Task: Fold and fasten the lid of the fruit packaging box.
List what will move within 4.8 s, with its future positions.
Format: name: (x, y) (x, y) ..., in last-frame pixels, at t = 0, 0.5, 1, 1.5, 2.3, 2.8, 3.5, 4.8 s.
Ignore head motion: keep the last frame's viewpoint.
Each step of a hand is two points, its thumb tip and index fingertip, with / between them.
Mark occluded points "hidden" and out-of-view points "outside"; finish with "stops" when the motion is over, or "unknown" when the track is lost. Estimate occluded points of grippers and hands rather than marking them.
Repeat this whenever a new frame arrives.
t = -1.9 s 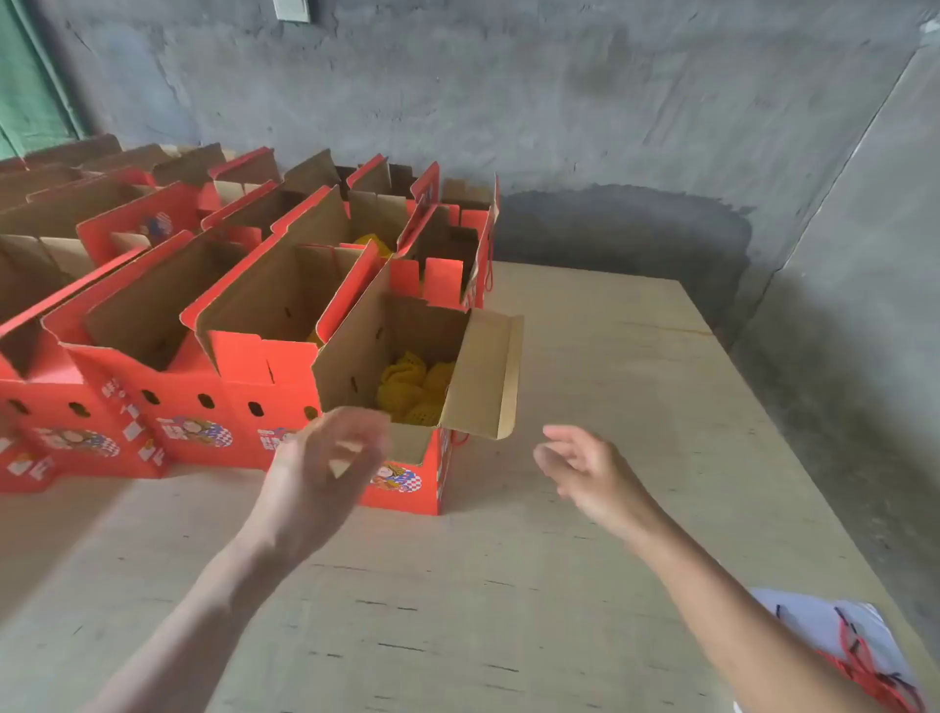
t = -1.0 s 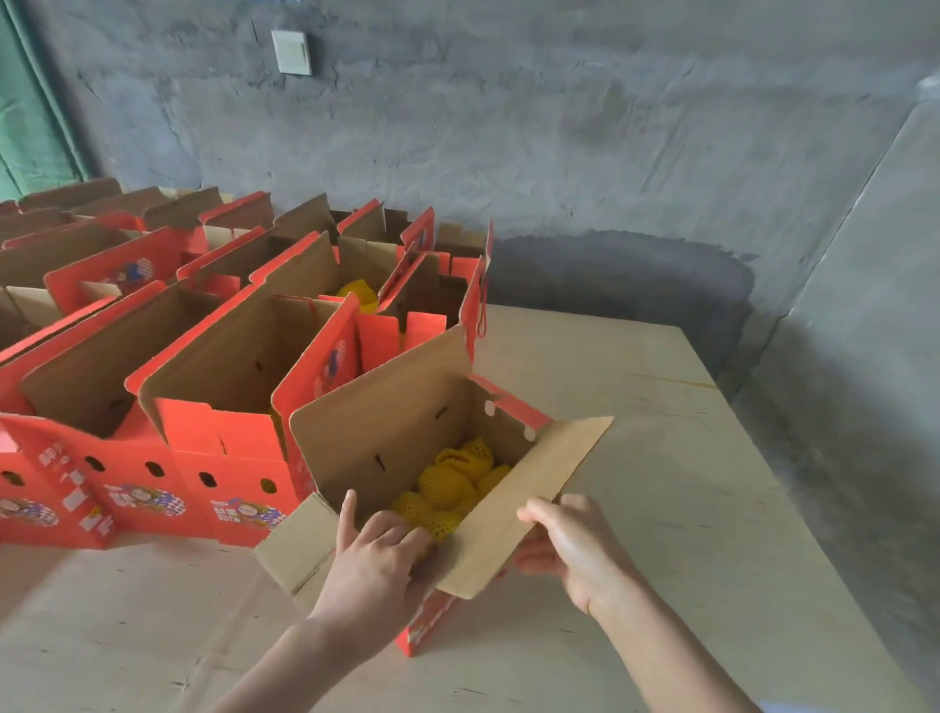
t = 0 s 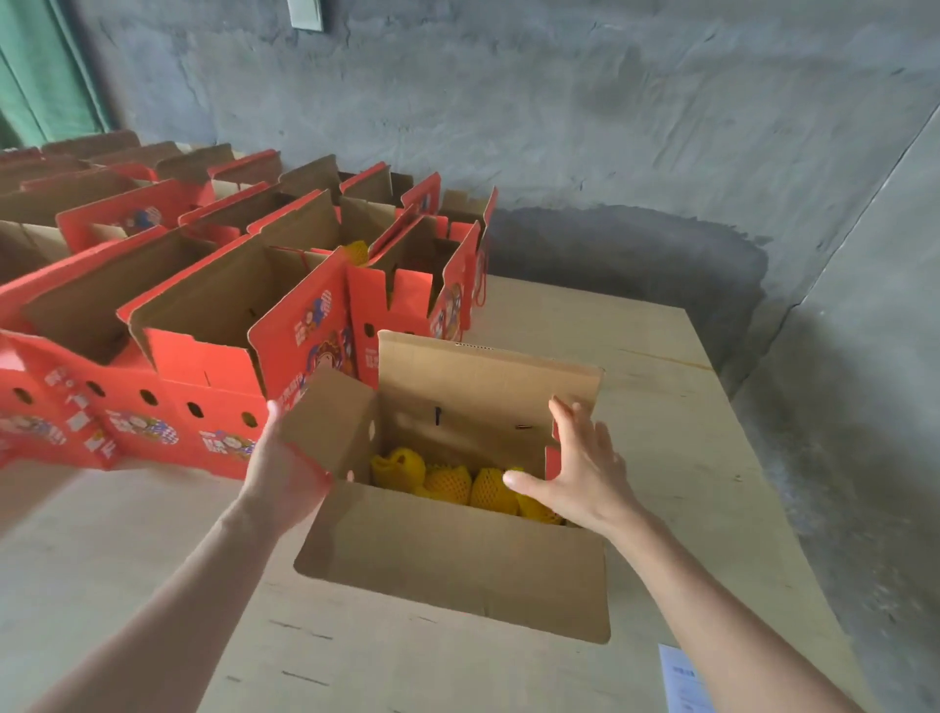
left hand: (286, 388)/(338, 387) (383, 426)/(390, 406) (374, 427)/(395, 376) (391, 427)/(406, 392) (393, 420)/(403, 388) (378, 421)/(398, 395) (359, 507)/(377, 408) (414, 517)/(402, 425)
right hand: (508, 470)/(553, 398) (562, 452)/(558, 442) (578, 449)/(577, 397) (562, 462)/(545, 422) (600, 475)/(561, 450) (595, 479)/(559, 450) (567, 545)/(566, 452) (531, 535)/(549, 443)

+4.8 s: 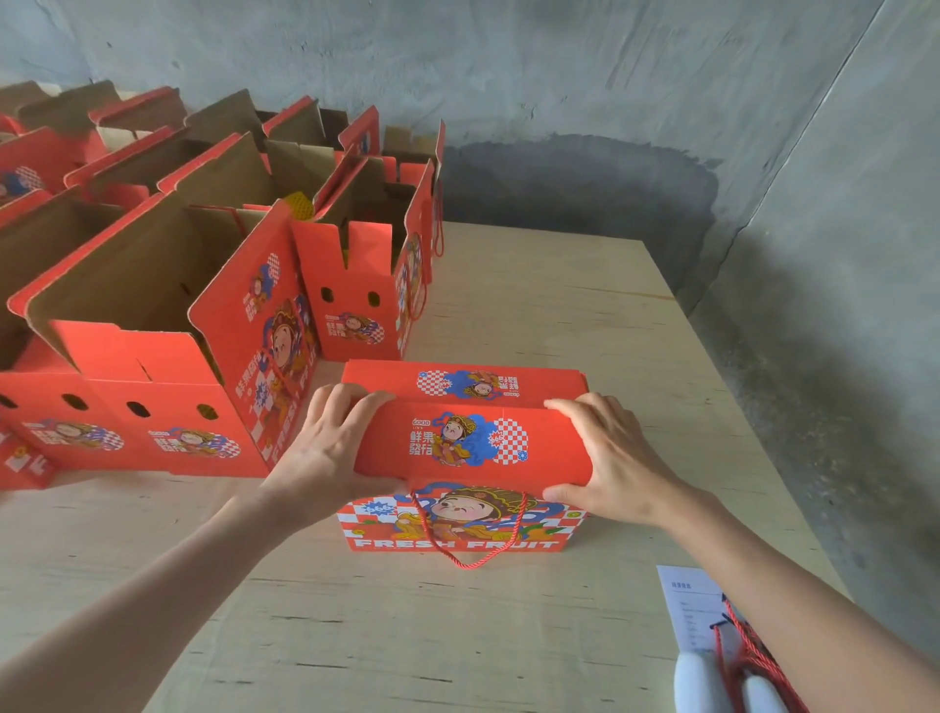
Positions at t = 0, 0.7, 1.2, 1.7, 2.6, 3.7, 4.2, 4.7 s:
red cardboard fruit box: (463, 459) (464, 458) (464, 456) (465, 458) (518, 501) (585, 448) (587, 494) (587, 480)
left hand: (420, 493)/(388, 396) (425, 470)/(385, 407) (409, 478)/(409, 393) (486, 511)/(428, 453) (446, 456)/(447, 465) (526, 383)/(540, 370) (556, 498)/(518, 408) (534, 513)/(528, 436)
right hand: (539, 490)/(546, 396) (536, 483)/(546, 396) (528, 481)/(527, 410) (512, 400)/(526, 363) (569, 467)/(555, 480) (636, 80)/(645, 93) (607, 305)/(599, 306) (533, 577)/(549, 474)

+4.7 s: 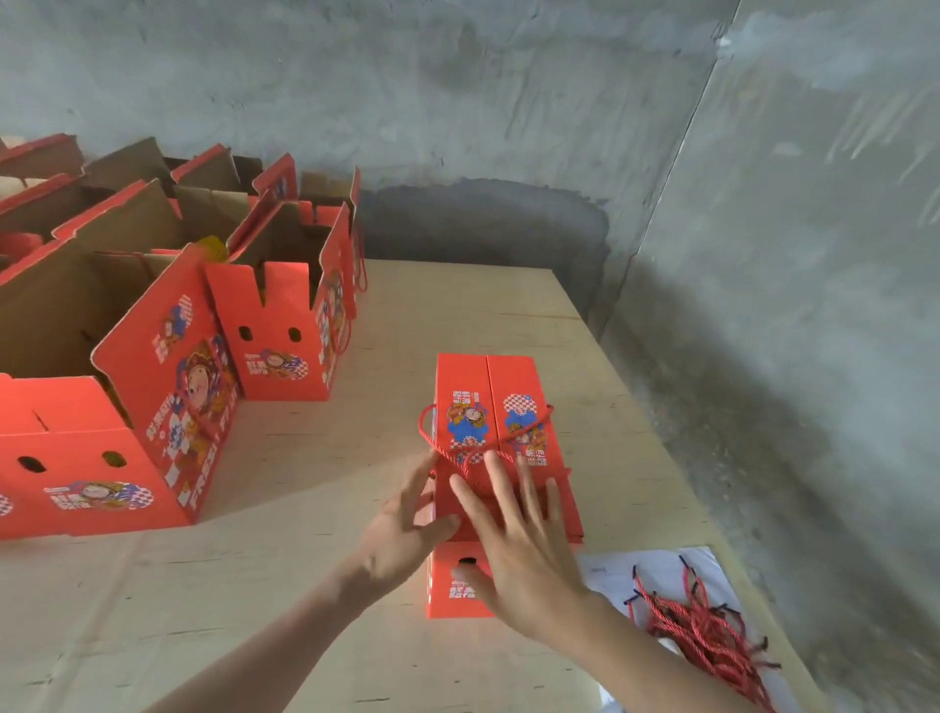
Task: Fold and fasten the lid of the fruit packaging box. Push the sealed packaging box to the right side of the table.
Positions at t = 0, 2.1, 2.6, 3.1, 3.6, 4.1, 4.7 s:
red cardboard fruit box: (496, 478) hidden (537, 281) stops
red cardboard fruit box: (286, 306) (286, 306) (286, 306) (291, 314) (347, 439) (356, 449) (388, 535)

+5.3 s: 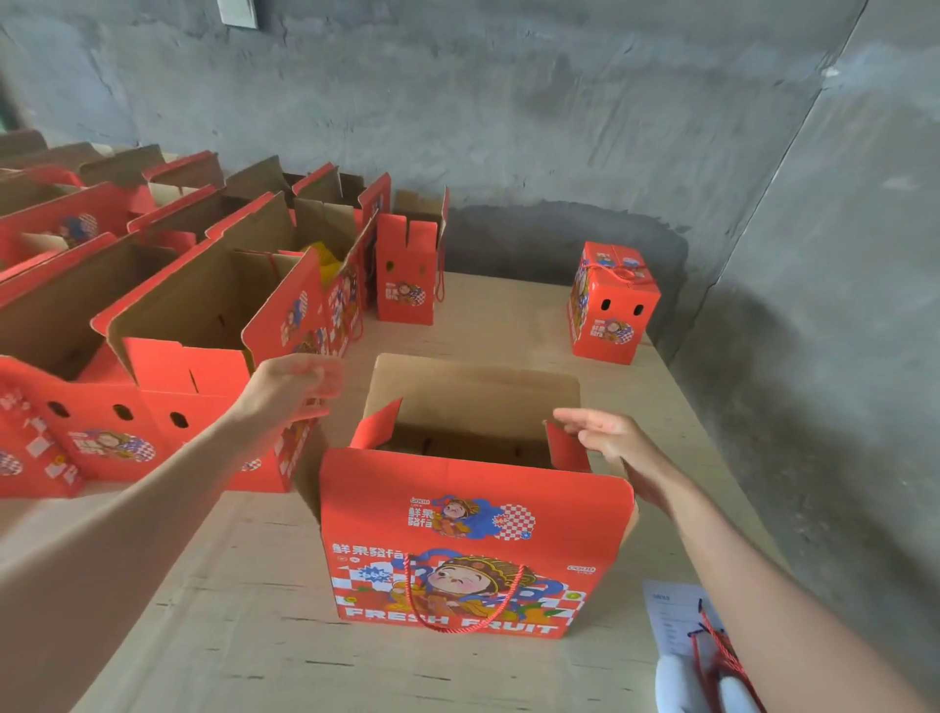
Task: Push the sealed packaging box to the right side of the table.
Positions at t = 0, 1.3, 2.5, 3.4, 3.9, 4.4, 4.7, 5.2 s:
red cardboard fruit box: (467, 507) (465, 511) (457, 530) stops
left hand: (321, 373)/(341, 366) (377, 482)/(383, 439) (379, 473)/(371, 433) (374, 458)/(399, 441) (362, 471)/(372, 450) (334, 478)/(344, 496) (360, 462)/(353, 500) (392, 558)/(376, 454)
right hand: (580, 437)/(552, 411) (564, 511)/(547, 469) (563, 481)/(550, 446) (570, 490)/(563, 485) (616, 507)/(569, 474) (574, 516)/(566, 507) (576, 483)/(592, 437) (537, 567)/(551, 465)

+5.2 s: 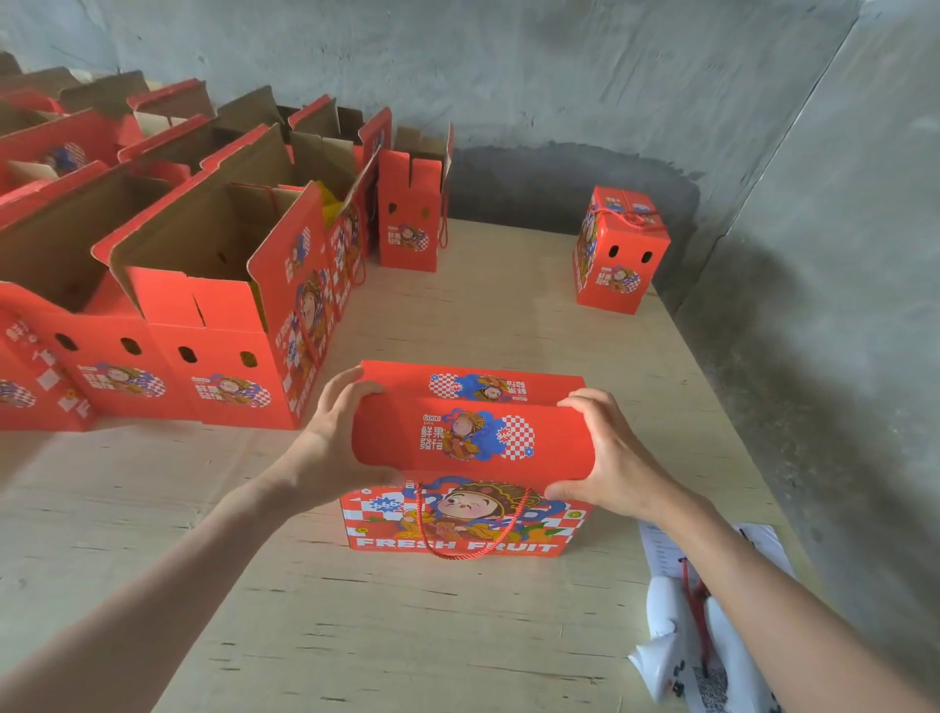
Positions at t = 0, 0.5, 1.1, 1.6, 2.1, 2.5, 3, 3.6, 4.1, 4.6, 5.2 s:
red cardboard fruit box: (470, 460) (469, 461) (470, 463) (468, 462) (463, 443) (514, 441) (522, 434) (540, 374) hidden hidden hidden
left hand: (405, 482)/(387, 386) (407, 479)/(388, 392) (434, 455)/(417, 417) (429, 469)/(421, 427) (511, 441)/(502, 393) (493, 409)/(452, 369) (512, 460)/(500, 402) (475, 427)/(457, 393) unknown
right hand: (543, 493)/(559, 399) (541, 488)/(555, 395) (539, 480)/(543, 404) (518, 426)/(508, 379) (529, 404)/(541, 374) (512, 480)/(570, 415) (515, 461)/(559, 440) (518, 472)/(525, 392) unknown

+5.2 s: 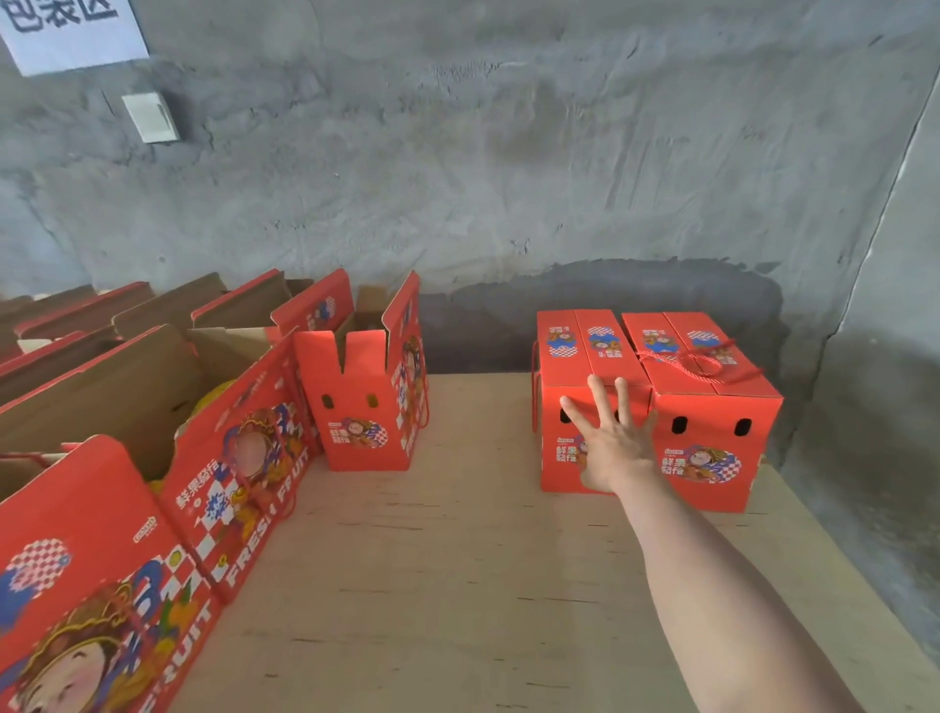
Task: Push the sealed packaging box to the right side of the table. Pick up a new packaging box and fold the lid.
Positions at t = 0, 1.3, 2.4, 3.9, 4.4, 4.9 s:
red cardboard fruit box: (81, 603) (122, 617) outside hidden hidden outside

